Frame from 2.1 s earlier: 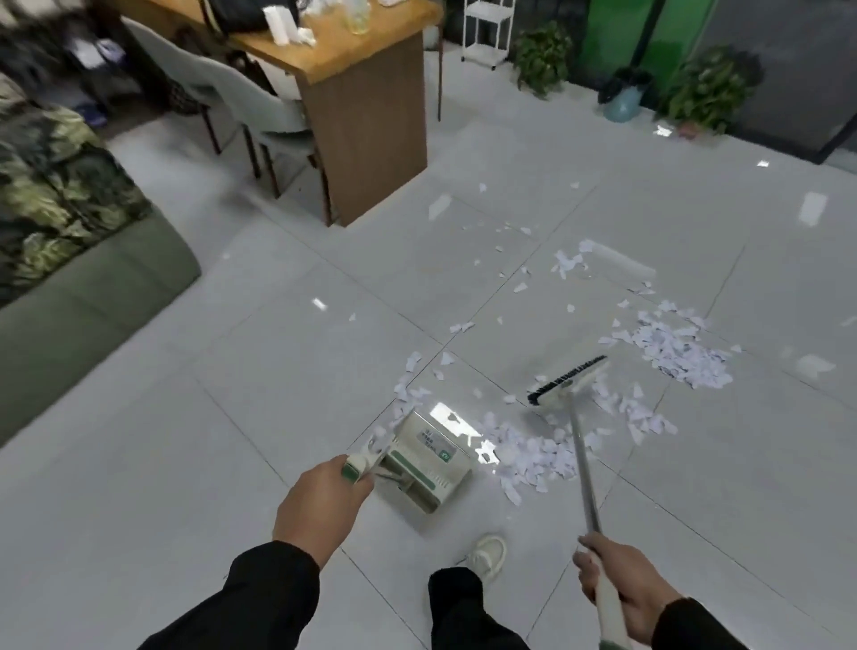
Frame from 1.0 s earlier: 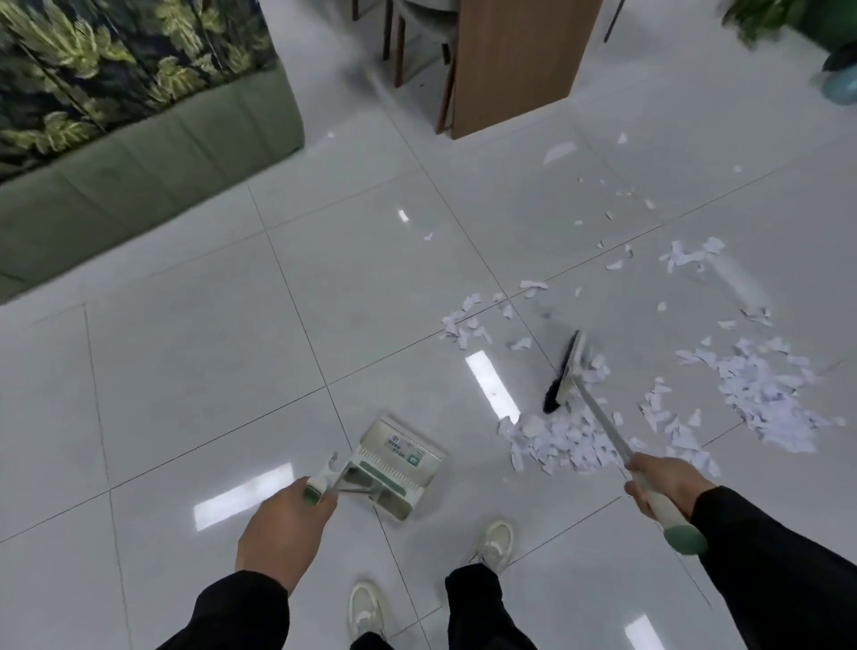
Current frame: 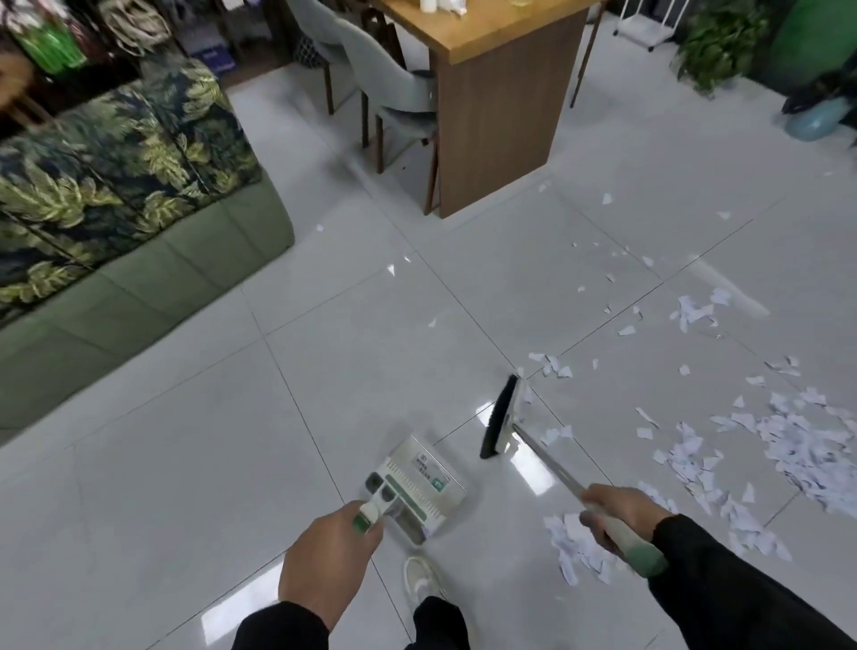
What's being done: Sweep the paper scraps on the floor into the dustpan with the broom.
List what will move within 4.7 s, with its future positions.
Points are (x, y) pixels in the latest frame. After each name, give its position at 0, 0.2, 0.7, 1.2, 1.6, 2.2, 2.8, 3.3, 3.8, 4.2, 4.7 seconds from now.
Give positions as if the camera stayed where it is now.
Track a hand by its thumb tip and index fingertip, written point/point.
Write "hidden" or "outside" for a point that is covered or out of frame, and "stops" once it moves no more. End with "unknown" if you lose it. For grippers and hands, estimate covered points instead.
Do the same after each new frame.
white and green long-handled broom: (553, 466) (604, 448) (466, 297) (464, 252) (502, 226) (282, 121) (312, 156) (408, 173) (424, 166) (545, 203) (589, 175)
white and green long-handled dustpan: (412, 490) (398, 449) (373, 331) (360, 238) (354, 202) (240, 143) (230, 148) (293, 142) (377, 150) (425, 151) (482, 141)
white paper scraps: (716, 469) (694, 448) (693, 459) stops
left hand: (378, 511)/(369, 525) (366, 444)/(354, 464) (336, 324)/(325, 344) (336, 236)/(330, 249) (335, 182)/(327, 195) (211, 144)/(203, 153) (201, 146)/(202, 154) (270, 135)/(268, 143) (339, 142)/(328, 149) (397, 140)/(392, 145) (454, 125)/(443, 133)
right hand: (582, 507)/(588, 516) (628, 481)/(628, 494) (480, 323)/(480, 329) (486, 270)/(487, 275) (507, 241)/(506, 246) (288, 136)/(286, 138) (315, 169)/(316, 171) (401, 189)/(400, 193) (426, 185)/(429, 185) (544, 224)/(542, 226) (585, 198)/(580, 200)

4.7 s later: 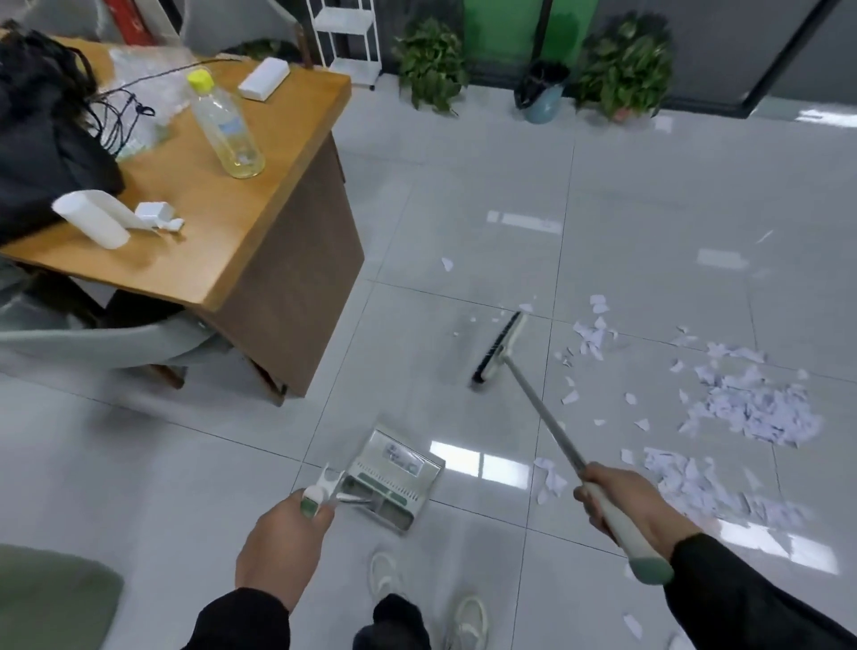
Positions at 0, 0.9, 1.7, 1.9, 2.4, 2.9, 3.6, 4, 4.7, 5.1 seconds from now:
white and green long-handled broom: (554, 429) (568, 328) (502, 202) (540, 217) (624, 249) (559, 268) (679, 431) (658, 519) outside outside
white and green long-handled dustpan: (386, 482) (406, 321) (461, 223) (467, 201) (496, 187) (498, 204) (535, 317) (551, 369) (686, 462) (750, 450)
white paper scraps: (730, 436) (693, 326) (704, 238) (704, 238) (698, 241) (687, 270) (760, 393) (785, 430) outside outside
left hand: (326, 494)/(319, 522) (363, 326)/(354, 341) (417, 210)/(404, 229) (427, 199)/(421, 204) (462, 181)/(454, 183) (472, 194)/(459, 201) (491, 289)/(474, 296) (515, 334)/(500, 339) (656, 413)/(631, 412) (718, 412)/(706, 408)
right hand: (583, 480)/(581, 489) (581, 349)/(581, 357) (510, 216)/(508, 219) (553, 235)/(552, 238) (618, 279)/(613, 277) (552, 297)/(549, 298) (688, 491)/(682, 492) (691, 589)/(683, 594) outside outside

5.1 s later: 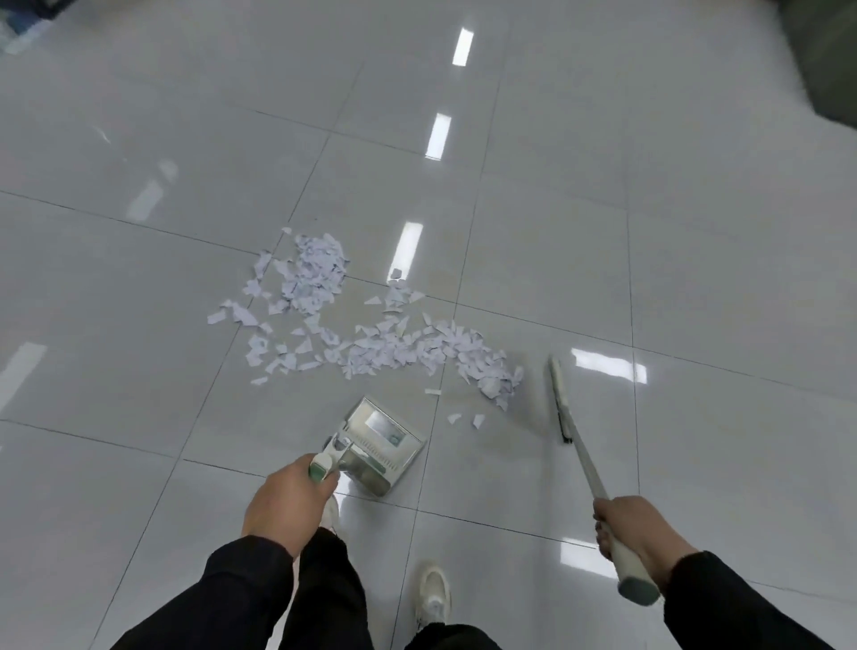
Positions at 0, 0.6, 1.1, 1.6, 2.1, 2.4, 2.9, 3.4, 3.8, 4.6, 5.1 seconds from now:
white and green long-handled broom: (589, 469) (422, 378) (473, 396) (443, 375) (599, 358) (620, 344) (503, 303) (440, 252) (383, 276) (365, 196) (367, 164)
white and green long-handled dustpan: (372, 448) (346, 355) (328, 346) (349, 379) (441, 356) (480, 348) (446, 337) (325, 296) (243, 275) (216, 251) (247, 231)
white paper scraps: (362, 328) (310, 263) (306, 256) (348, 270) (402, 263) (402, 263) (368, 277) (302, 265) (302, 265) (302, 265) (292, 233)
left hand: (332, 470)/(327, 486) (322, 370)/(311, 383) (320, 358)/(315, 366) (321, 385)/(316, 404) (415, 352)/(408, 369) (442, 344)/(435, 363) (401, 353)/(390, 380) (292, 308)/(287, 326) (209, 273)/(199, 287) (178, 251)/(176, 272) (203, 253)/(213, 276)
right hand: (603, 522)/(600, 523) (416, 414)/(415, 410) (469, 439)/(467, 434) (452, 403)/(456, 400) (609, 394)/(609, 397) (621, 376)/(620, 375) (508, 331)/(507, 330) (453, 279)/(455, 282) (382, 294)/(376, 296) (380, 222)/(378, 222) (387, 184)/(387, 183)

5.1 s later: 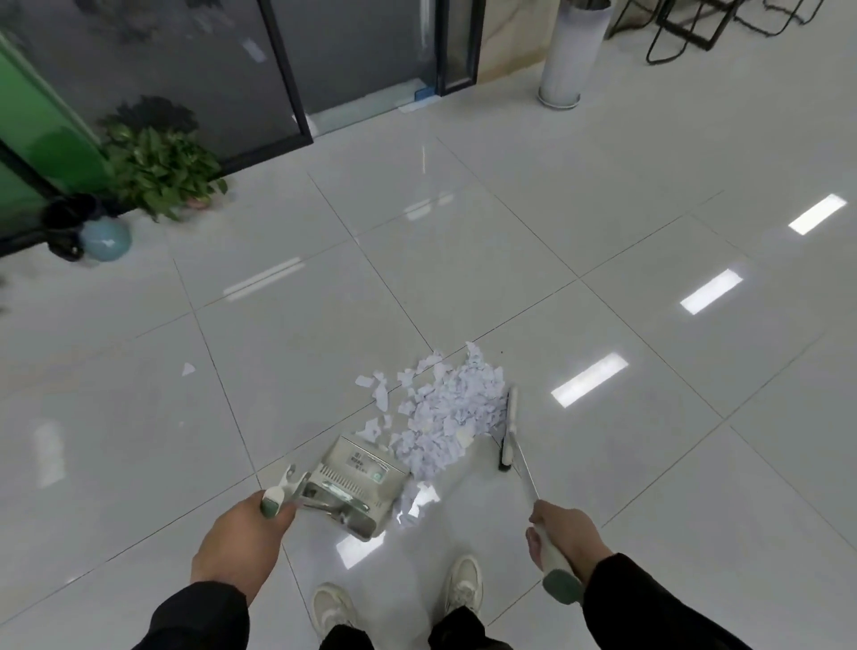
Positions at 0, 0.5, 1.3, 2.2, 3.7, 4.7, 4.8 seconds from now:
white and green long-handled broom: (530, 485) (538, 471) (79, 434) (37, 348) (191, 457) (283, 444) (277, 430)
white and green long-handled dustpan: (351, 488) (338, 490) outside outside (24, 390) (161, 377) (167, 365)
white paper scraps: (445, 413) (436, 413) (440, 398) (440, 398) (301, 402) (352, 388) (348, 383)
left hand: (292, 496)/(279, 528) (272, 503)/(268, 531) outside outside outside (108, 342)/(86, 361) (116, 329)/(92, 347)
right hand: (534, 529)/(533, 530) (550, 534)/(550, 536) (91, 457)/(100, 460) (50, 362)/(59, 360) (175, 494)/(176, 497) (282, 481)/(280, 493) (273, 465)/(273, 477)

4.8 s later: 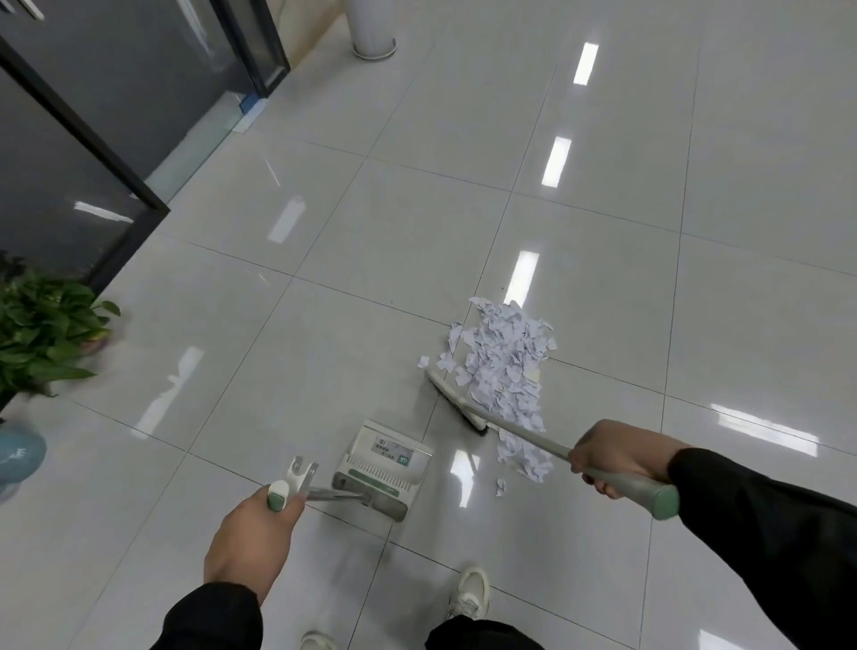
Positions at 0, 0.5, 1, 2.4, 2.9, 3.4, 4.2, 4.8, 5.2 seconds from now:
white and green long-handled broom: (538, 441) (440, 379) (454, 397) (374, 397) (312, 339) (426, 350) (547, 355) (560, 438) (429, 340)
white and green long-handled dustpan: (379, 472) (308, 378) (317, 362) (282, 357) (247, 346) (298, 350) (417, 370) (407, 296) (358, 244)
white paper scraps: (503, 373) (467, 338) (452, 333) (425, 323) (425, 323) (463, 329) (498, 353) (498, 353) (481, 328)
left hand: (300, 479)/(290, 517) (246, 376)/(228, 404) (276, 355)/(264, 370) (251, 352)/(239, 366) (206, 344)/(192, 362) (254, 350)/(241, 366) (370, 366)/(362, 381) (383, 270)/(368, 277) (341, 226)/(326, 230)
right hand: (578, 466)/(580, 478) (464, 401)/(463, 405) (466, 447)/(461, 454) (362, 430)/(356, 432) (324, 362)/(323, 363) (438, 384)/(435, 387) (570, 400)/(565, 402) (549, 463)/(543, 465) (418, 349)/(418, 351)

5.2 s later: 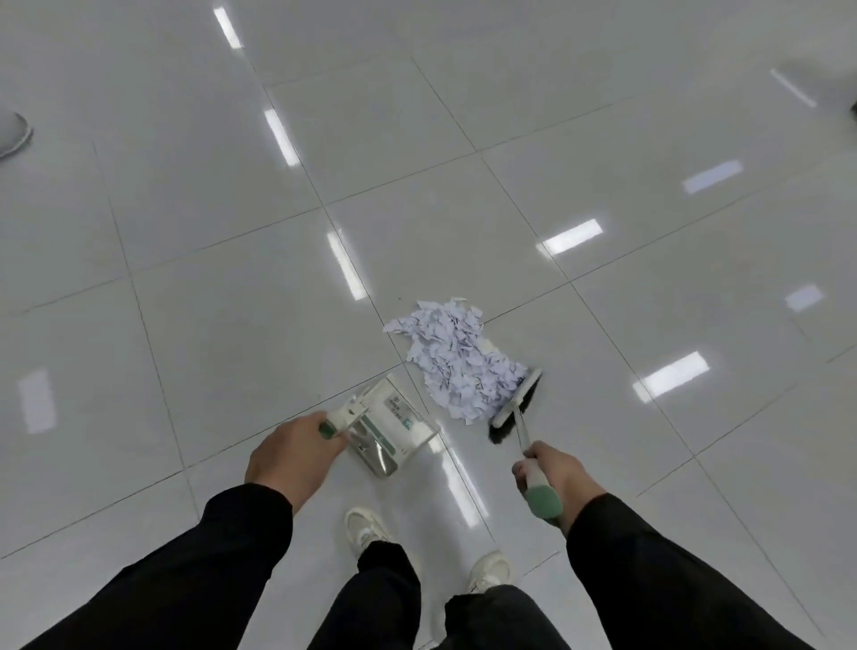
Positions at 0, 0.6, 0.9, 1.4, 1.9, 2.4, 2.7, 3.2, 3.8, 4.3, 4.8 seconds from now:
white and green long-handled broom: (525, 441) (521, 553) (406, 466) (370, 364) (471, 325) (423, 272) (367, 186) (329, 210) (371, 205) (354, 227) (308, 255)
white and green long-handled dustpan: (383, 428) (327, 426) (283, 352) (262, 248) (312, 209) (300, 158) (261, 124) (240, 111) (252, 126) (251, 131) (246, 144)
white paper scraps: (458, 359) (453, 355) (453, 355) (453, 355) (453, 355) (392, 211) (351, 169) (358, 183) (372, 204) (365, 203) (358, 206)
left hand: (343, 427)/(333, 449) (291, 388)/(275, 410) (250, 321)/(233, 336) (238, 233)/(219, 240) (260, 180)/(242, 191) (267, 132)/(249, 137) (237, 99)/(221, 105) (207, 90)/(202, 99) (207, 96)/(201, 101) (216, 101)/(207, 106) (225, 117)/(214, 120)
right hand: (526, 459)/(528, 461) (509, 588)/(507, 590) (395, 487)/(395, 488) (346, 392)/(342, 394) (455, 350)/(453, 349) (396, 297)/(395, 296) (345, 204)/(344, 209) (320, 225)/(323, 231) (365, 211)/(369, 225) (345, 237)/(348, 247) (292, 275)/(291, 282)

